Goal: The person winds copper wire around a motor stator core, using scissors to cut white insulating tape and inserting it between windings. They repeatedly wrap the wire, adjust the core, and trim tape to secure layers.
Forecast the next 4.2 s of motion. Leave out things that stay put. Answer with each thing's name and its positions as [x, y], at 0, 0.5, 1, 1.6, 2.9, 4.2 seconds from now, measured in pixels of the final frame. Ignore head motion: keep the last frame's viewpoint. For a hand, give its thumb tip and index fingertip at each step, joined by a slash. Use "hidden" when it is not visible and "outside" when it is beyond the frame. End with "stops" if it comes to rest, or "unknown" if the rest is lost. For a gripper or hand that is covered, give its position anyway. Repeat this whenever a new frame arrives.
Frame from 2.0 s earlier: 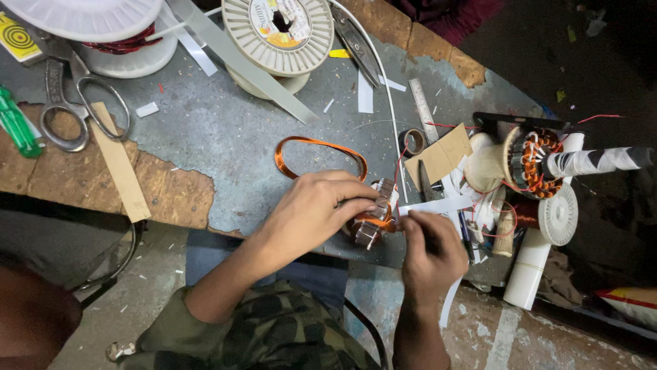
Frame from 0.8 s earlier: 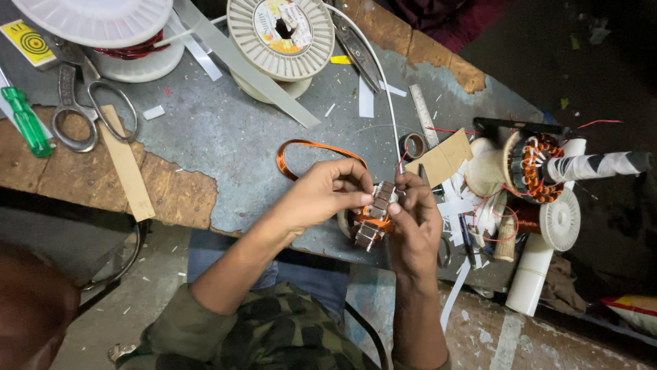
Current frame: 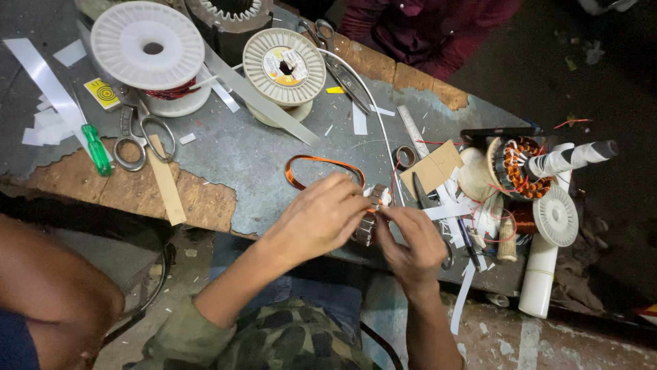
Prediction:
left hand: [363, 218]/[369, 200] [364, 205]/[384, 172] [362, 204]/[362, 175] [380, 235]/[345, 189] [383, 234]/[357, 206] [384, 239]/[363, 209]
right hand: [380, 216]/[388, 206] [381, 206]/[386, 190] [386, 208]/[394, 192] [382, 227]/[379, 212] [386, 216]/[402, 193] [386, 219]/[394, 211]

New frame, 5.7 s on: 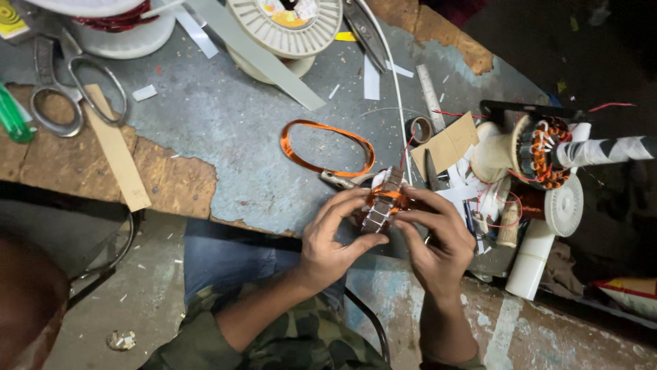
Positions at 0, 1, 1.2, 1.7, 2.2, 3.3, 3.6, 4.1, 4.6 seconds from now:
small stator core with copper windings: [383, 201] [395, 191] [397, 193] [397, 196] [396, 195] [387, 196] [388, 199] [392, 200] [379, 203]
left hand: [383, 238]/[362, 197] [393, 235]/[380, 188] [392, 236]/[381, 192] [391, 237]/[378, 194] [394, 231]/[381, 201] [372, 215]/[358, 182] [379, 203]/[391, 181] [389, 207]/[381, 197] [386, 194]/[377, 191]
right hand: [394, 217]/[403, 207] [401, 224]/[418, 213] [403, 223]/[420, 214] [400, 220]/[415, 214] [396, 222]/[413, 213] [413, 210]/[424, 203] [395, 210]/[421, 191] [397, 206]/[407, 205] [388, 213]/[394, 212]

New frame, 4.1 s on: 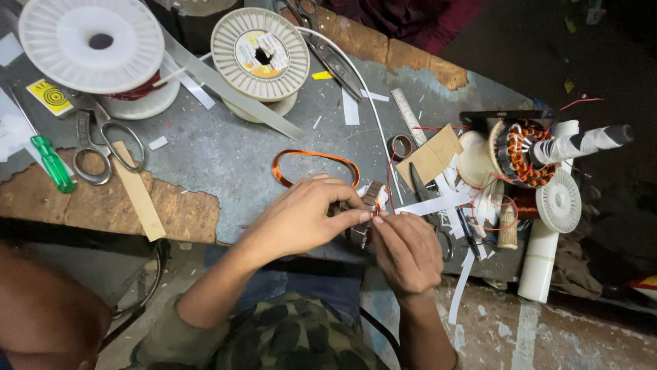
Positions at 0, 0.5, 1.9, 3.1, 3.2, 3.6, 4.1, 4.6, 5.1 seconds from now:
left hand: [365, 219]/[360, 211] [363, 208]/[357, 207] [362, 206]/[366, 193] [353, 191]/[352, 183] [352, 195]/[352, 185] [356, 193]/[356, 189] [354, 193]/[351, 193] [353, 197]/[360, 187] [359, 190]/[365, 181]
right hand: [374, 217]/[379, 215] [366, 225]/[369, 222] [381, 208]/[388, 198] [379, 199]/[380, 198] [379, 197]/[382, 199] [375, 196]/[379, 201] [376, 197]/[381, 198] [384, 196]/[399, 187] [389, 188]/[403, 184]

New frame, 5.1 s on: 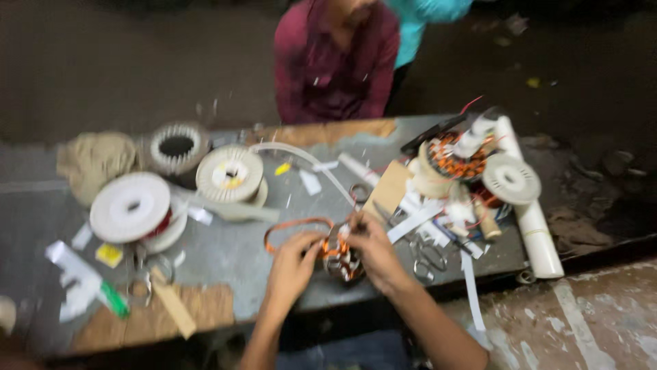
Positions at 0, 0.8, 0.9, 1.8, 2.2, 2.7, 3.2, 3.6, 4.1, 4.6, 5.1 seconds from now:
small stator core with copper windings: [342, 254] [338, 251] [335, 249] [322, 268] [323, 257] [327, 260] [313, 263] stops
left hand: [319, 243]/[323, 235] [322, 250]/[324, 240] [323, 250]/[324, 242] [315, 256]/[316, 253] [317, 242]/[321, 246] [320, 247]/[323, 239] [306, 248]/[306, 238] [301, 245]/[304, 237] [302, 245]/[303, 238] [301, 252]/[303, 242] [284, 264]/[300, 237]
right hand: [343, 233]/[353, 225] [338, 255]/[337, 242] [337, 250]/[336, 239] [328, 278]/[323, 274] [323, 278]/[319, 275] [330, 254]/[328, 238] [319, 244]/[319, 235] [320, 243]/[321, 235] [323, 243]/[323, 237] [325, 242]/[328, 233] [322, 237]/[325, 230]

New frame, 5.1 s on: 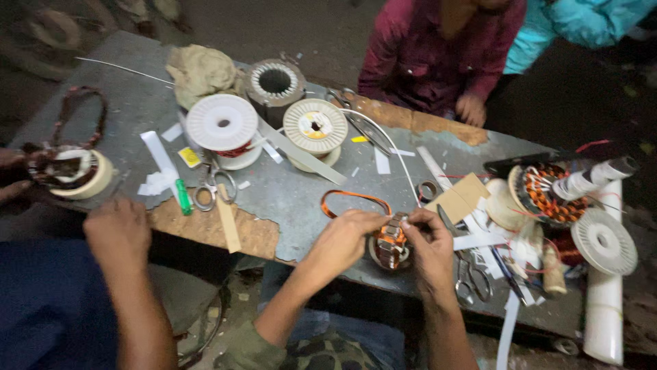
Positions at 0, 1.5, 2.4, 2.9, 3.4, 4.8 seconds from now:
left hand: [362, 234]/[387, 215] [386, 239]/[394, 222] [389, 238]/[394, 216] [385, 241]/[394, 212] [391, 239]/[396, 226] [391, 232]/[395, 223]
right hand: [404, 224]/[410, 218] [394, 243]/[405, 219] [398, 243]/[409, 222] [395, 248]/[407, 219] [410, 242]/[417, 232] [409, 236]/[413, 231]

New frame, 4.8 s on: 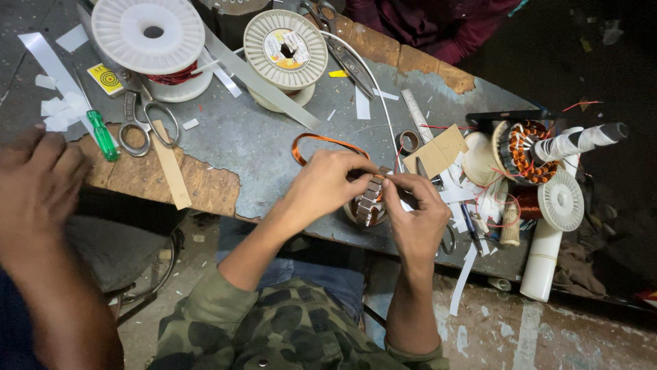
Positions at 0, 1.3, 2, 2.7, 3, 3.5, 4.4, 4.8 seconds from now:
small stator core with copper windings: [370, 198] [373, 194] [379, 195] [392, 198] stops
dark steel scissors: [435, 199] [435, 199] [435, 199] [435, 199] [451, 212] [453, 253] [536, 273] [426, 290]
white insulating strip: [456, 194] [456, 194] [456, 194] [456, 194] [456, 194] [465, 198] [465, 218] [457, 229]
left hand: [368, 177]/[372, 166] [367, 174]/[368, 168] [378, 206]/[372, 168] [427, 266]/[448, 251] [439, 212]/[448, 185] [457, 218]/[464, 198] [448, 229]/[450, 215] [447, 234]/[446, 215]
right hand: [387, 182]/[393, 176] [397, 181]/[400, 172] [389, 198]/[391, 182] [464, 245]/[475, 227] [459, 241]/[477, 209] [449, 276]/[464, 251] [496, 272]/[523, 263] [426, 306]/[416, 267]

